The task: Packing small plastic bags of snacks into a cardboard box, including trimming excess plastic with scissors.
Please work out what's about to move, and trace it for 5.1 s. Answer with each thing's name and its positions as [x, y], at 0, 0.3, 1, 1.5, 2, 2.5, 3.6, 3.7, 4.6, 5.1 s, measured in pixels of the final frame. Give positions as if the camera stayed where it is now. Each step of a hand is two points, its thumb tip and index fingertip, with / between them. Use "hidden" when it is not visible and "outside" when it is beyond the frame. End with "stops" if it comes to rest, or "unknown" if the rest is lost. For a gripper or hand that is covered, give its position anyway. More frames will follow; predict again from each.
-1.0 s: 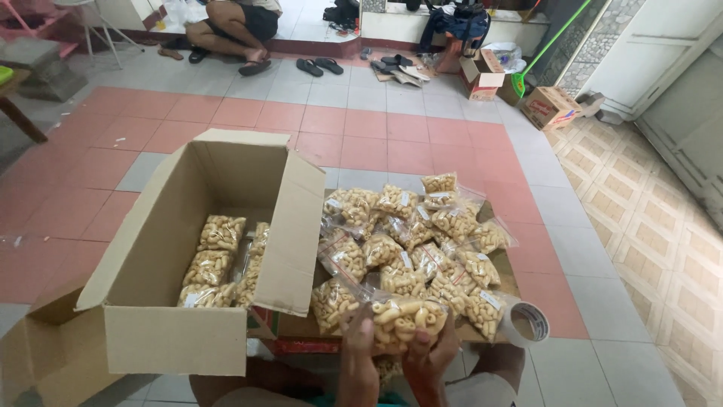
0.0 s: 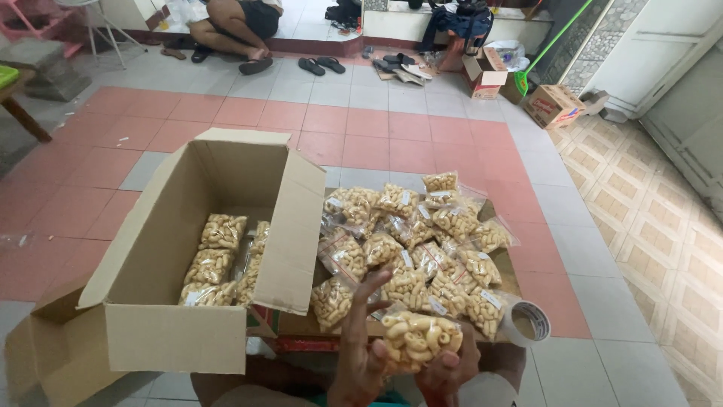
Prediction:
clear plastic bag of macaroni snacks: [418, 339] [416, 337] [393, 323] [386, 321] [386, 337] [395, 341] [396, 337] [394, 338] [392, 337] [395, 343]
left hand: [376, 333]/[386, 272] [417, 341]/[404, 309] [376, 323]/[375, 304] [358, 316]/[364, 302] [388, 337]/[349, 338] [370, 343]/[383, 319] [368, 342]/[388, 324] [407, 334]/[389, 329] [392, 327]/[386, 327] [407, 340]/[386, 332]
right hand: [454, 355]/[438, 328] [408, 322]/[441, 352] [390, 322]/[421, 334] [429, 319]/[395, 292] [366, 357]/[394, 317] [395, 339]/[411, 317] [406, 327]/[406, 325] [416, 328]/[408, 327] [417, 315]/[391, 327] [417, 333]/[412, 330]

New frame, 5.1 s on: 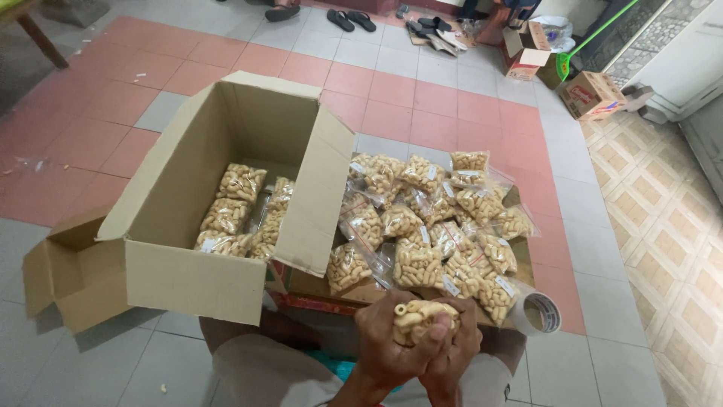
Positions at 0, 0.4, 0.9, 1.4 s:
left hand: [442, 322]/[416, 310] [403, 305]/[411, 312] [402, 324]/[370, 294] [427, 358]/[412, 318]
right hand: [446, 314]/[438, 311] [430, 307]/[459, 316] [406, 350]/[432, 304] [427, 328]/[434, 312]

